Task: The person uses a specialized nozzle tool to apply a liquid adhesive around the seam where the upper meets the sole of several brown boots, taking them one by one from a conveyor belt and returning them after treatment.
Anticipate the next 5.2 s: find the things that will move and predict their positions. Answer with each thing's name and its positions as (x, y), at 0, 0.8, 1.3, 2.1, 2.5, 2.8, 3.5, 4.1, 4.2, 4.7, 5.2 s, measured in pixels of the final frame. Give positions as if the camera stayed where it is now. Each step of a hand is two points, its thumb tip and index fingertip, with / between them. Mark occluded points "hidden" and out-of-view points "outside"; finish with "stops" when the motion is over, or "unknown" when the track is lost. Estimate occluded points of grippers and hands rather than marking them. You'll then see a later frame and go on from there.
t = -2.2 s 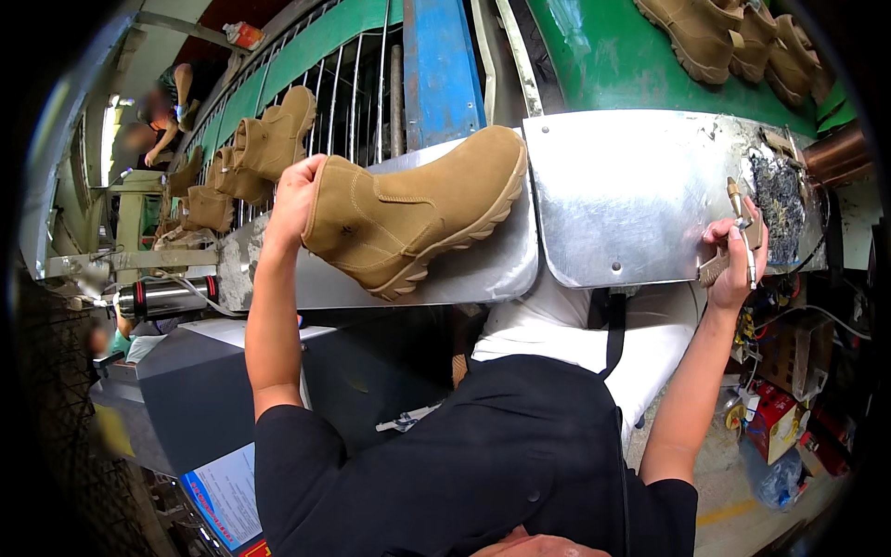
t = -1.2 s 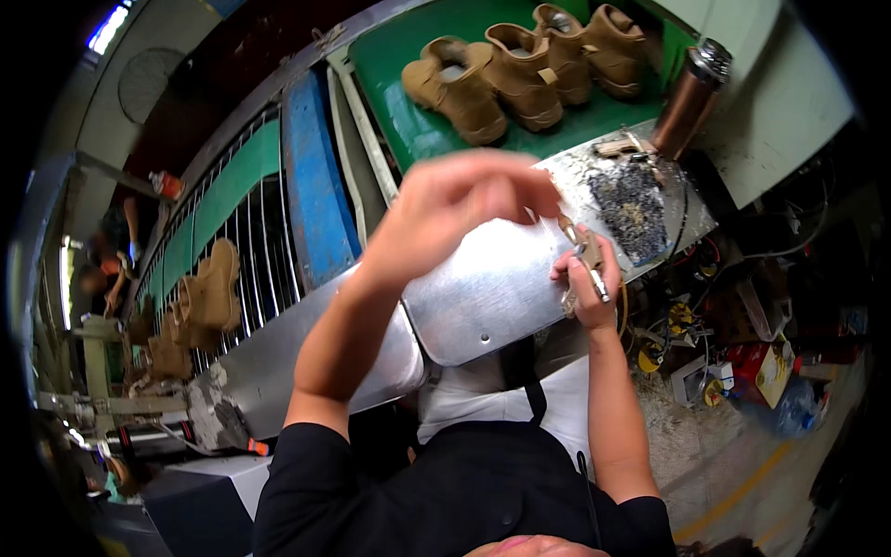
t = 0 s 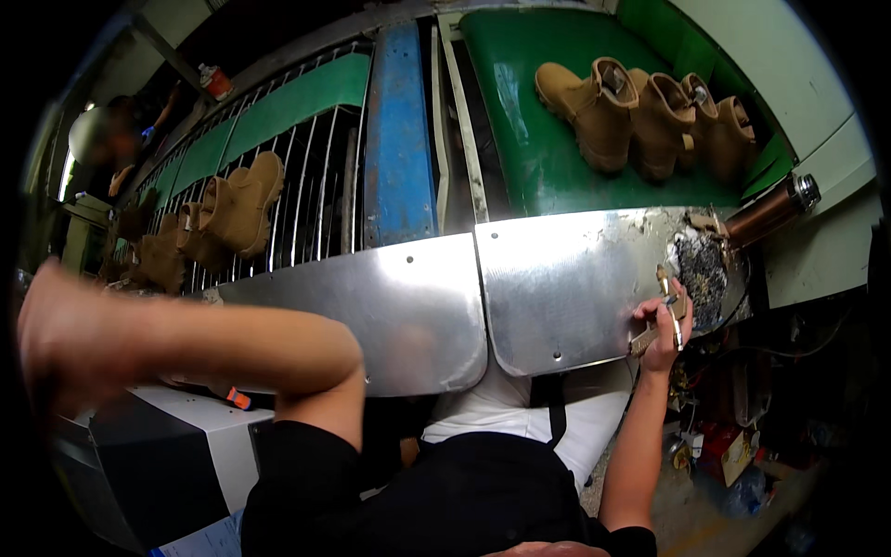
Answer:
metal adhesive nozzle gun: (670, 306) (670, 306) (673, 309) (667, 305) (663, 305) (656, 303) (593, 352) (524, 317) (509, 331) (508, 352) (472, 343)
brown boot: (248, 205) (248, 205) (248, 205) (281, 213) (374, 318) (364, 331) (422, 343) (413, 296) (411, 297) (386, 299) (358, 316)
right hand: (663, 308)/(674, 280) (664, 305)/(675, 279) (664, 307)/(675, 281) (658, 304)/(667, 277) (655, 307)/(664, 281) (650, 306)/(657, 280) (581, 370)/(583, 322) (512, 333)/(513, 290) (501, 347)/(501, 307) (499, 363)/(495, 332) (459, 347)/(460, 317)

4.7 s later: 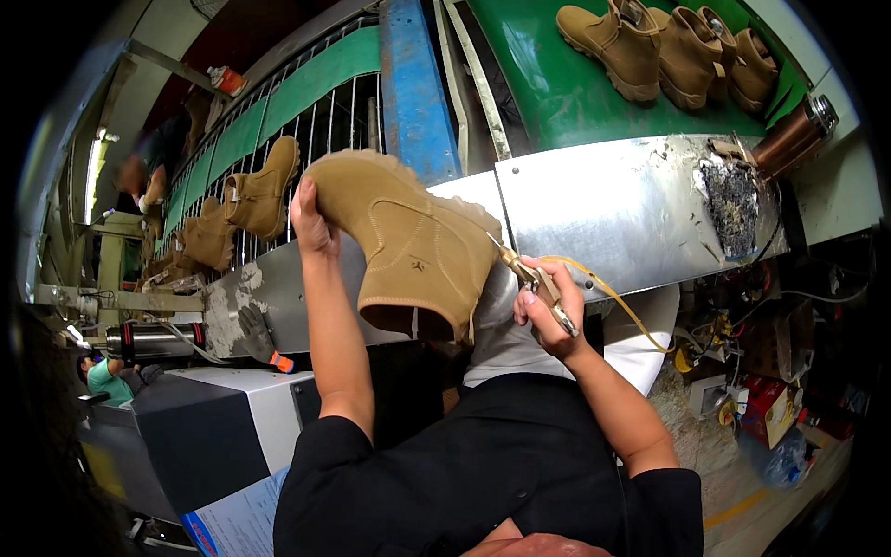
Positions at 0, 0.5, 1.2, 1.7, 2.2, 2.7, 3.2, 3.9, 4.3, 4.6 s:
metal adhesive nozzle gun: (536, 285) (499, 279) (510, 316) (582, 319) (554, 323) (709, 232) (703, 224) (715, 229) (720, 232) (714, 221)
brown boot: (411, 244) (387, 267) (421, 257) (424, 271) (421, 276) (433, 276) (504, 183) (616, 68) stops
brown boot: (263, 191) (263, 191) (263, 191) (263, 191) (263, 191) (263, 191) (263, 191) (263, 191) (292, 180) (304, 171)
left hand: (306, 181)/(324, 166) (318, 311)/(334, 302) (415, 336)/(461, 338) (477, 307)/(535, 327) (498, 256)/(563, 270) (320, 284)/(309, 266) (432, 104)/(426, 134) (400, 131)/(392, 113) (262, 186)/(256, 182) (311, 185)/(304, 182)
right hand: (528, 297)/(521, 265) (486, 283)/(485, 254) (499, 321)/(493, 290) (565, 331)/(558, 307) (545, 330)/(550, 295) (700, 231)/(701, 204) (696, 225)/(702, 200) (706, 226)/(711, 202) stops

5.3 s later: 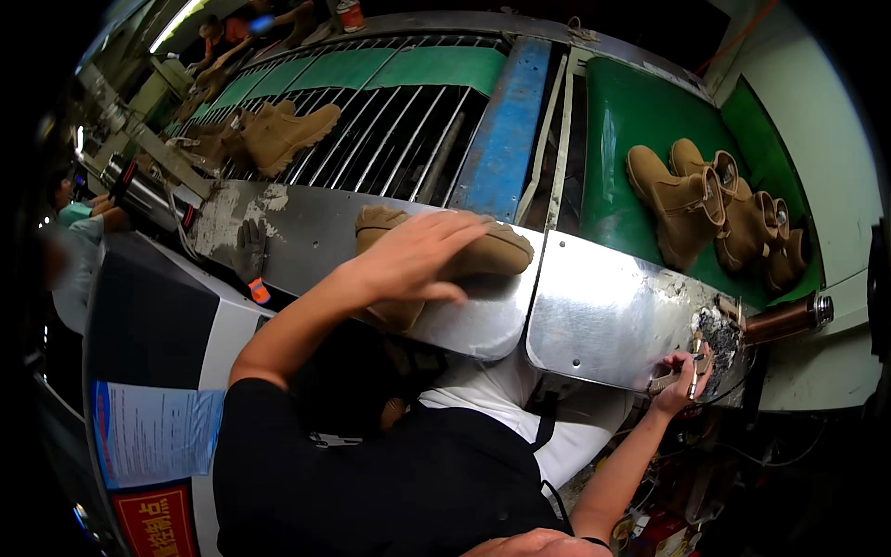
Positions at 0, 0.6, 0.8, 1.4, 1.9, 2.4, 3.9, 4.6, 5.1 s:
metal adhesive nozzle gun: (695, 369) (694, 368) (699, 370) (583, 307) (537, 307) (517, 347) (499, 334) (576, 377) (543, 385)
brown boot: (439, 258) (460, 274) (472, 284) (482, 252) (460, 230) (451, 251) (439, 273) (446, 286) (448, 299)
left hand: (456, 296)/(478, 236) (436, 270)/(431, 181) (412, 238)/(416, 156) (505, 203)/(512, 142) (462, 155)/(481, 119) (403, 136)/(426, 116) (397, 334)/(424, 349) (498, 336)/(527, 377) (525, 306)/(563, 345)
right hand: (689, 360)/(703, 343) (691, 362)/(704, 351) (690, 361)/(704, 352) (564, 316)/(580, 265) (519, 317)/(533, 282) (504, 356)/(511, 326) (485, 333)/(497, 304) (562, 379)/(562, 361) (531, 385)/(553, 360)

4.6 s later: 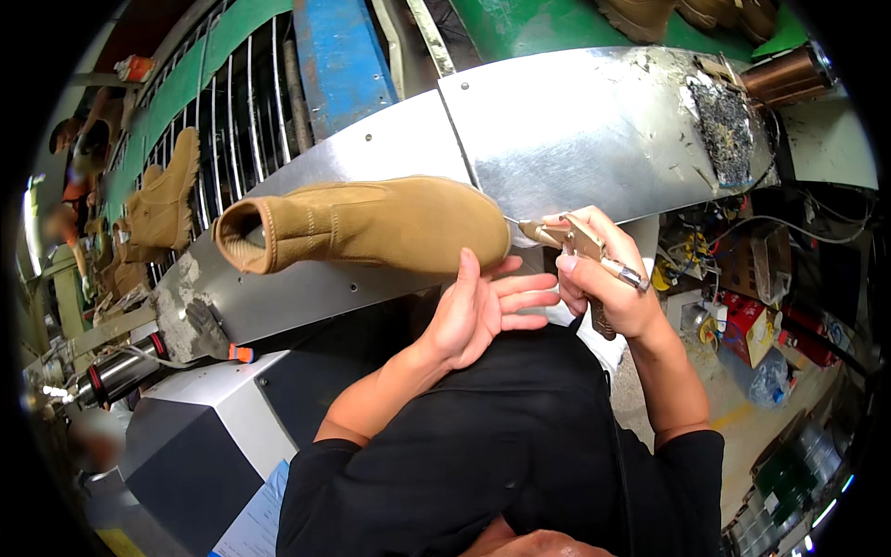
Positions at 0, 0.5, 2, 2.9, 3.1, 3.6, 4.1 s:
metal adhesive nozzle gun: (582, 251) (548, 272) (694, 152) (706, 152) (709, 156) (690, 143) (699, 149)
brown boot: (369, 227) (383, 239) outside outside stops
brown boot: (163, 198) (163, 198) (163, 198) (187, 185) (194, 178) (204, 168) (266, 237)
left hand: (459, 245)/(526, 264) (469, 190)/(546, 202) outside (160, 181)/(152, 203) (177, 164)/(172, 187) (201, 216)/(200, 221) (322, 204)/(282, 145)
right hand: (565, 265)/(553, 237) (534, 278)/(542, 235) (688, 146)/(689, 122) (703, 144)/(707, 123) (705, 144)/(710, 124) (684, 138)/(688, 112) (690, 145)/(691, 119)

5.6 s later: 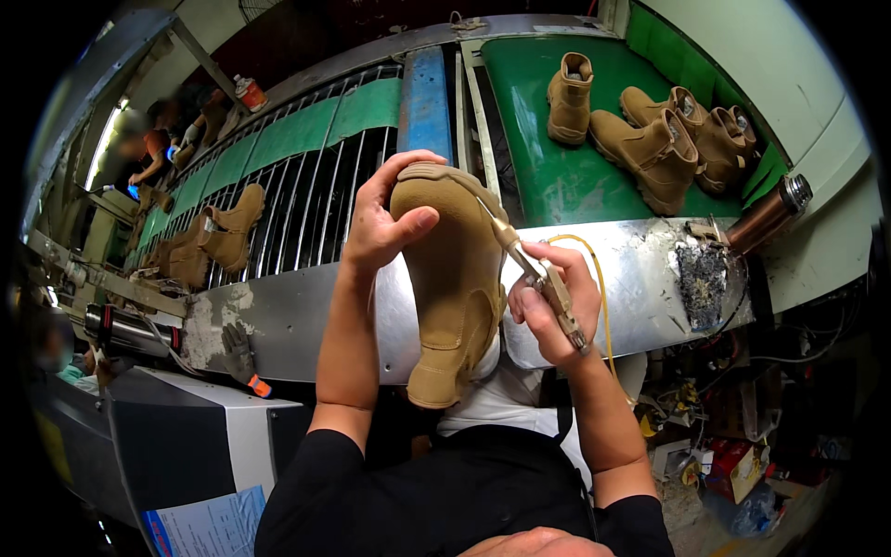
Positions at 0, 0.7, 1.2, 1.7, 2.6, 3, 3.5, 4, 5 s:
metal adhesive nozzle gun: (546, 283) (512, 348) (503, 340) (481, 332) (546, 370) (565, 367) (559, 356) (687, 308) (683, 307)
brown boot: (454, 278) (424, 281) (386, 298) (376, 322) (422, 311) (423, 315) (412, 326) (423, 328) (626, 164)
left hand: (438, 217)/(436, 159) (346, 187)/(367, 160) (286, 267)/(301, 258) (333, 380)/(352, 378) (453, 363)/(499, 382) (489, 332)/(539, 356) (504, 341)/(535, 336) (341, 322)/(357, 314) (524, 308)/(534, 286)
right hand: (523, 299)/(525, 250) (501, 357)/(502, 327) (492, 343)/(491, 318) (467, 333)/(472, 304) (534, 377)/(527, 355) (549, 373)/(548, 351) (554, 363)/(558, 334) (683, 300)/(690, 283) (678, 299)/(687, 282)

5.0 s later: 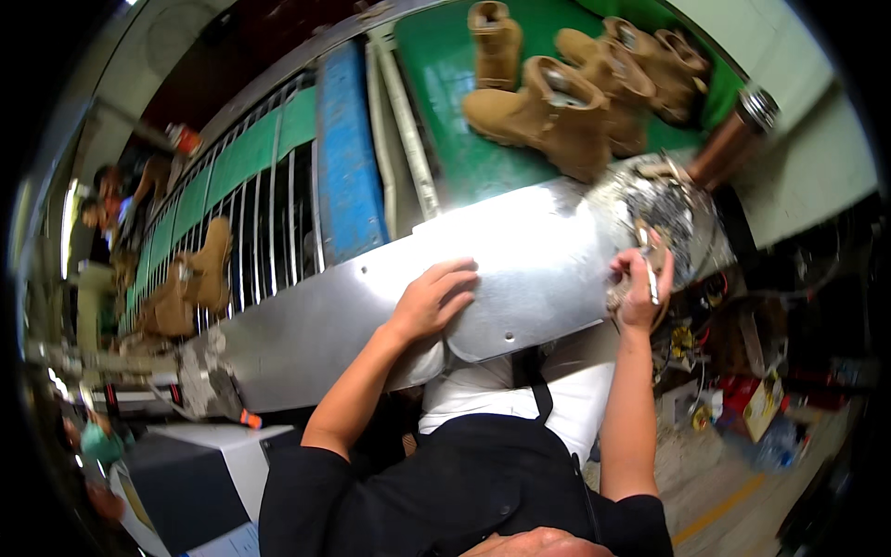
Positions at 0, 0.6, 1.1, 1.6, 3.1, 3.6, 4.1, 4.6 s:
metal adhesive nozzle gun: (647, 265) (664, 251) (667, 269) (646, 264) (628, 285) (436, 274) (458, 307) (450, 341)
brown boot: (207, 267) (209, 265) (228, 254) (262, 275) (287, 375) (299, 343) (310, 315) (322, 314)
left hand: (470, 295)/(475, 271) (198, 246)/(183, 257) (207, 242)/(210, 259) (236, 312)/(239, 319) (313, 290)/(286, 217) (337, 253)/(321, 183) (309, 225)/(316, 165) (266, 234)/(279, 175)
right hand: (639, 258)/(649, 236) (655, 252)/(669, 227) (650, 255)/(664, 233) (636, 253)/(646, 230) (614, 279)/(621, 254) (421, 291)/(404, 236) (444, 318)/(440, 275) (440, 352)/(433, 318)

